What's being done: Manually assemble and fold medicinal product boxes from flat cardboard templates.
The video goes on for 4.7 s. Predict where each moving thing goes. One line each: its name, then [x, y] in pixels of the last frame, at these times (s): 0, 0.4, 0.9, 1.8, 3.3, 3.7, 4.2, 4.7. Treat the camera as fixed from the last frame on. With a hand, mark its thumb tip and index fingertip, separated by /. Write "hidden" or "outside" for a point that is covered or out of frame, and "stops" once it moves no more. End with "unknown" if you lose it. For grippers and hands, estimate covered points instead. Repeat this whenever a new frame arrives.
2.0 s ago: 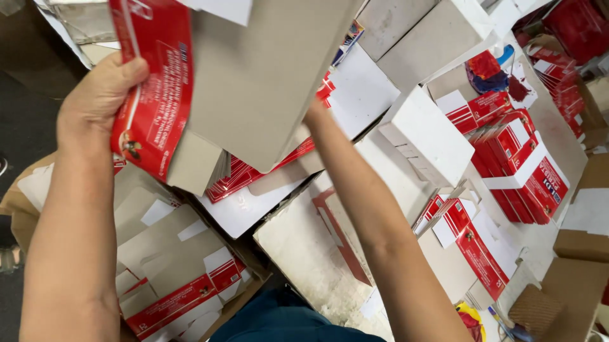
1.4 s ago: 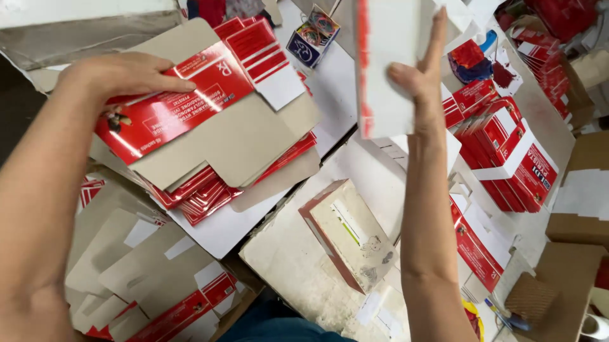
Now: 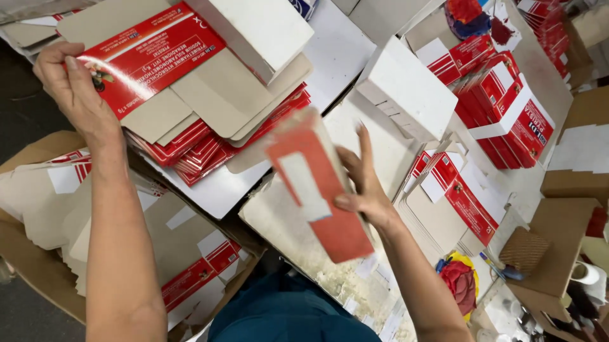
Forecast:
bunch of folded red and grey cartons: [181, 78] [168, 108] [264, 93] hidden hidden hidden hidden hidden
worn cream box with red side: [319, 185] [149, 44] hidden hidden hidden hidden hidden hidden
red and grey carton template: [455, 201] [455, 201] [455, 201] [452, 227] outside outside [416, 336] [420, 336]
red, yellow and blue cloth pad: [458, 283] [458, 283] [458, 283] [484, 301] [501, 301] stops
left hand: [70, 63]/[81, 56] [67, 64]/[38, 39] unknown
right hand: [339, 201]/[363, 126] [132, 79]/[146, 2] [345, 220]/[360, 200] [459, 303]/[496, 303] outside/[482, 341] outside/[468, 323] [441, 336]/[483, 333] outside/[483, 329]

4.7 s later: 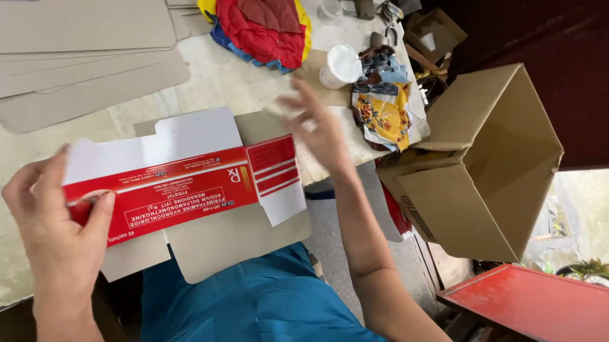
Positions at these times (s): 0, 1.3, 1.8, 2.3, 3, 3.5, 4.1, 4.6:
red and grey carton template: [190, 195] [192, 203] [175, 216] [157, 251] [163, 240] [157, 237] [143, 204] [124, 202]
red and grey carton template: [86, 21] [86, 21] [86, 21] [86, 21] [86, 21] [86, 21] [86, 21] outside
left hand: [110, 197]/[66, 157] [172, 198]/[107, 183] [163, 194]/[131, 158] [180, 155]/[173, 136] [198, 203]/[196, 203] [160, 193]/[154, 199] [166, 164]/[142, 123] [167, 167]/[136, 124]
right hand: [289, 127]/[295, 82] [190, 144]/[159, 136] [255, 144]/[270, 101] [228, 210]/[217, 117] [162, 154]/[68, 103] [262, 120]/[263, 71] [208, 94]/[189, 35] [76, 27]/outside

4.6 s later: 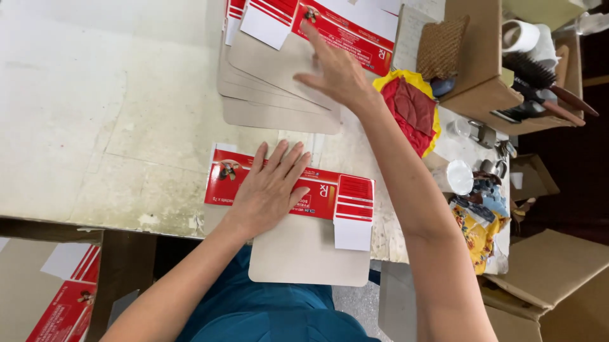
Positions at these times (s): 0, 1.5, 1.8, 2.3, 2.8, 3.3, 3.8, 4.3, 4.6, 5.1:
red and grey carton template: [295, 204] [228, 193] stops
red and grey carton template: [314, 49] [364, 219] [371, 243] [321, 223] [341, 228] [330, 224] [327, 217] [317, 219] [324, 220] [317, 227]
left hand: [307, 191]/[305, 154] [254, 154]/[261, 136] [293, 174]/[288, 139] [233, 154]/[247, 150] [276, 208]/[255, 159] [277, 217]/[253, 163] [275, 213]/[253, 168] [276, 215]/[249, 166] [278, 213]/[252, 166] [283, 211]/[253, 185]
right hand: [292, 83]/[299, 23] [471, 205]/[535, 173] [490, 215]/[519, 170] [356, 194]/[406, 164] [347, 203]/[389, 168] [433, 187]/[434, 165] [479, 185]/[479, 166] [396, 186]/[386, 178] [400, 187]/[392, 181] [288, 176]/[257, 155]

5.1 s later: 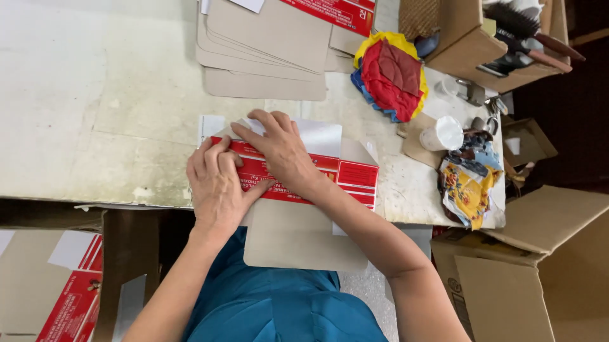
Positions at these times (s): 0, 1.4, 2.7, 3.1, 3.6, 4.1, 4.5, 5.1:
red and grey carton template: [295, 188] [296, 212] [284, 199] [282, 208] [198, 180] stops
red and grey carton template: [290, 21] [290, 21] [290, 21] [292, 15] [264, 215] [298, 190] [356, 213] [294, 211]
left hand: [269, 184]/[235, 159] [316, 178]/[306, 179] [296, 188]/[278, 137] [296, 186]/[277, 136] [290, 175]/[273, 131] [265, 163]/[261, 125] [260, 149]/[251, 106] [241, 145]/[254, 149]
right hand: [270, 148]/[235, 128] [295, 152]/[269, 87] [329, 133]/[344, 93] [283, 83]/[282, 15] [322, 235]/[303, 196] [408, 155]/[455, 125] [484, 147]/[531, 113] [368, 156]/[391, 121]

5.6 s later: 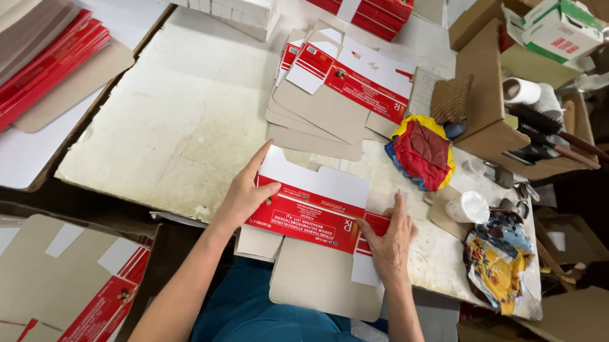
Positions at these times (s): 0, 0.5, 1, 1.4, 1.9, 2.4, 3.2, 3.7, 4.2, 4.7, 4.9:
red and grey carton template: [319, 233] [327, 234] [323, 237] [325, 239] [323, 239] [320, 240] [319, 240] [324, 240] [327, 236] [331, 238] [331, 237]
left hand: [280, 185]/[273, 147] [311, 230]/[288, 173] [311, 232]/[289, 177] [309, 233]/[288, 178] [310, 233]/[287, 179] [310, 233]/[287, 179] [309, 233]/[287, 178] [308, 235]/[289, 181] [313, 227]/[295, 173] stops
right hand: [358, 223]/[398, 194] [374, 219]/[411, 189] [372, 216]/[393, 193] [370, 216]/[391, 194] [370, 215]/[390, 194] [370, 216]/[389, 194] [369, 217]/[389, 195] [376, 226]/[420, 205] [376, 223]/[425, 207] stops

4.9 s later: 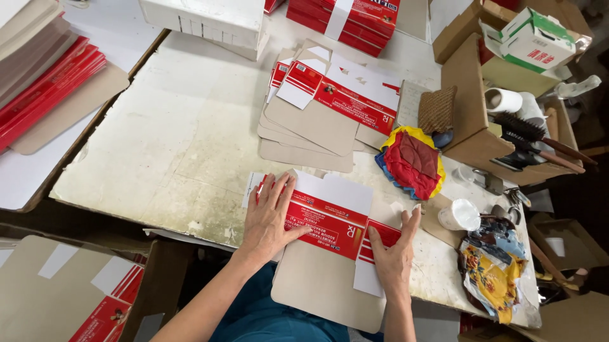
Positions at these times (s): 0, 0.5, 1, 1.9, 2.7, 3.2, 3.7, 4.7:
red and grey carton template: [328, 242] [332, 236] [333, 237] [328, 233] [345, 242] [325, 226] [331, 232] [332, 243]
left hand: [311, 233]/[292, 178] [312, 231]/[292, 177] [314, 230]/[294, 177] [316, 233]/[295, 180] [320, 235]/[303, 183] [308, 231]/[291, 180] [310, 232]/[297, 188] [309, 238]/[283, 199]
right hand: [372, 228]/[420, 208] [463, 195]/[426, 153] [425, 214]/[452, 187] [426, 171]/[399, 149] [509, 246]/[508, 228] [475, 214]/[465, 203] [457, 212]/[459, 196] [313, 205]/[293, 182]

